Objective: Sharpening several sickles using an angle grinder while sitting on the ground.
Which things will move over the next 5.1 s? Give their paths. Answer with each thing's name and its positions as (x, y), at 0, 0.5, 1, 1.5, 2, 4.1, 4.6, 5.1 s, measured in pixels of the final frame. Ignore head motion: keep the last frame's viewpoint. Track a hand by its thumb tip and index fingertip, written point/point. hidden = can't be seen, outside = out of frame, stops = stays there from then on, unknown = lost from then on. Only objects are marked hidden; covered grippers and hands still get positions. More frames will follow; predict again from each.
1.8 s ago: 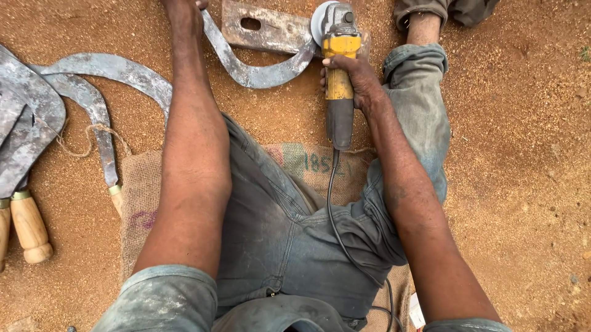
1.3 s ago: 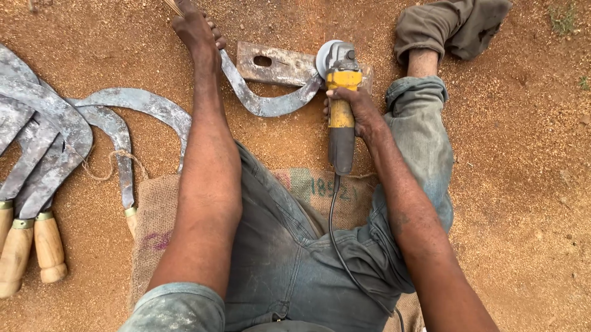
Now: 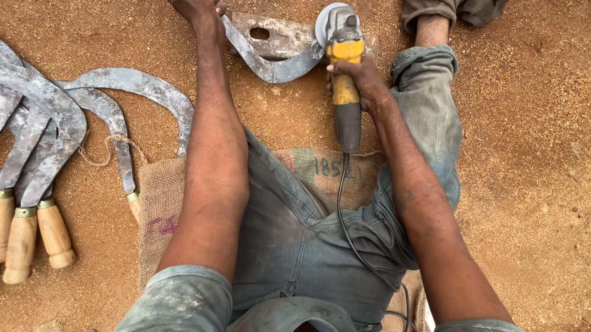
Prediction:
yellow angle grinder: (345, 79) (347, 79) (336, 86) (344, 71) (330, 93) (326, 79) (326, 74) (328, 74)
sickle with wooden handle: (248, 55) (252, 60) (248, 55) (252, 45) (250, 59) (258, 39) (258, 32) (262, 46)
left hand: outside outside outside outside/(200, 1) outside (178, 2)/(195, 6) (204, 23)/(213, 29) (203, 12)/(211, 21)
right hand: (332, 68)/(333, 59) (333, 68)/(335, 59) (323, 81)/(325, 71) (329, 67)/(331, 60) (318, 82)/(321, 71) (312, 77)/(319, 63) (311, 71)/(314, 60) (313, 68)/(315, 57)

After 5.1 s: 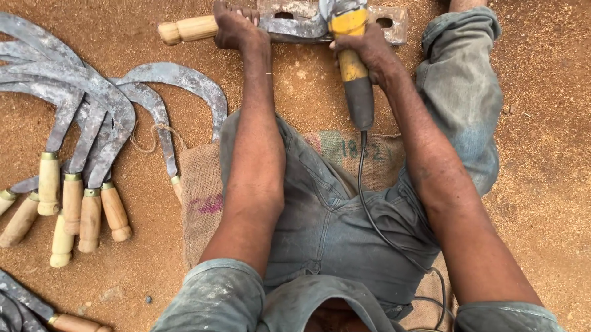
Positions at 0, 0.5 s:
yellow angle grinder: (351, 51) (332, 61)
right hand: (334, 45)/(337, 33) (317, 58)/(320, 45)

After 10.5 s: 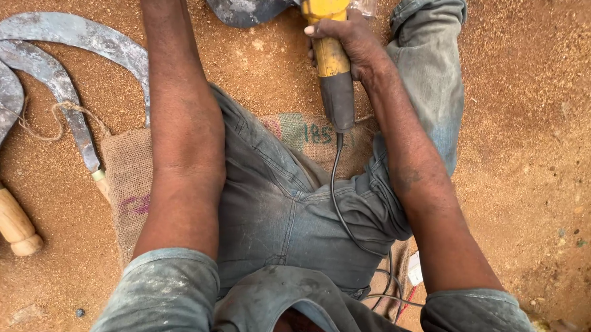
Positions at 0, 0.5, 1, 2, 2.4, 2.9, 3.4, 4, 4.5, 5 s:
yellow angle grinder: (330, 44) (391, 41) (409, 63) (360, 62) (330, 56) (324, 59) (329, 44) (320, 50) (322, 38) (321, 24)
sickle with wooden handle: hidden hidden (345, 31) (269, 27) (279, 29) (278, 30) (277, 28) (278, 29) (265, 23) (271, 20)
right hand: (315, 34)/(315, 17) (385, 25)/(377, 16) (411, 49)/(402, 35) (353, 50)/(343, 34) (319, 51)/(313, 36) (314, 48)/(308, 37) (315, 36)/(311, 28) (311, 38)/(308, 31) (312, 29)/(306, 23) (312, 12)/(308, 8)

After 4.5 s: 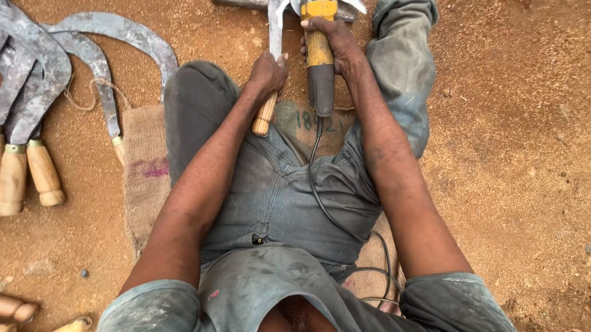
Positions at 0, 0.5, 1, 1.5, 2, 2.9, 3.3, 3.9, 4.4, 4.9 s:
yellow angle grinder: (319, 38) (320, 27) (319, 32) (327, 31) (338, 23) (338, 27) (376, 42) (552, 107) (547, 101) (554, 120)
sickle with wooden handle: (275, 30) (276, 25) (271, 29) (273, 30) (270, 29) (273, 30) (281, 27) (294, 54) stops
left hand: (281, 60)/(277, 67) (286, 56)/(283, 66) (285, 61)/(284, 72) (288, 61)/(286, 70) (286, 61)/(284, 72) (289, 60)/(286, 69) (290, 51)/(274, 49) outside (393, 5)/(384, 7) (424, 35)/(417, 22)
right hand: (308, 28)/(307, 26) (310, 14)/(310, 14) (310, 17)/(311, 17) (318, 14)/(319, 16) (330, 8)/(331, 11) (330, 10)/(331, 11) (374, 25)/(369, 15) outside/(557, 71) (587, 99)/(545, 66) outside/(562, 84)

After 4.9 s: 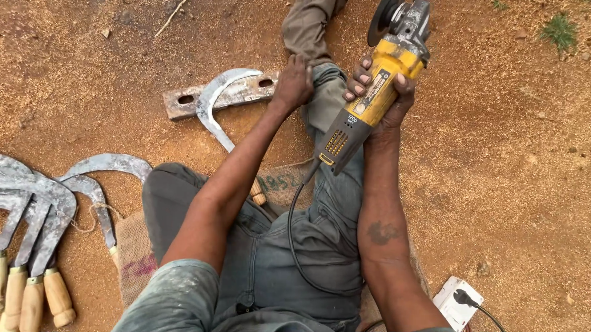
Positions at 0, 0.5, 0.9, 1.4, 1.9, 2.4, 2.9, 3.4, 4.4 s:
yellow angle grinder: (379, 89) (354, 102) (322, 117) (316, 124) (271, 130) (255, 118) (248, 122) (256, 114) (263, 118)
sickle with wooden handle: (211, 124) (211, 124) (219, 137) (197, 111) (204, 111) (211, 116) (211, 116) (213, 119) hidden
left hand: (314, 70)/(307, 64) (277, 132)/(287, 127) (259, 176)/(262, 172) (137, 61)/(154, 72) (128, 73)/(145, 82) (142, 77)/(158, 82) (150, 82)/(163, 85) (152, 82)/(164, 87) unknown
right hand: (403, 78)/(370, 62) (374, 88)/(343, 79) (323, 100)/(309, 90) (309, 106)/(304, 97) (251, 117)/(258, 114) (232, 107)/(242, 110) (227, 110)/(236, 115) (234, 105)/(243, 108) (243, 109)/(251, 107)

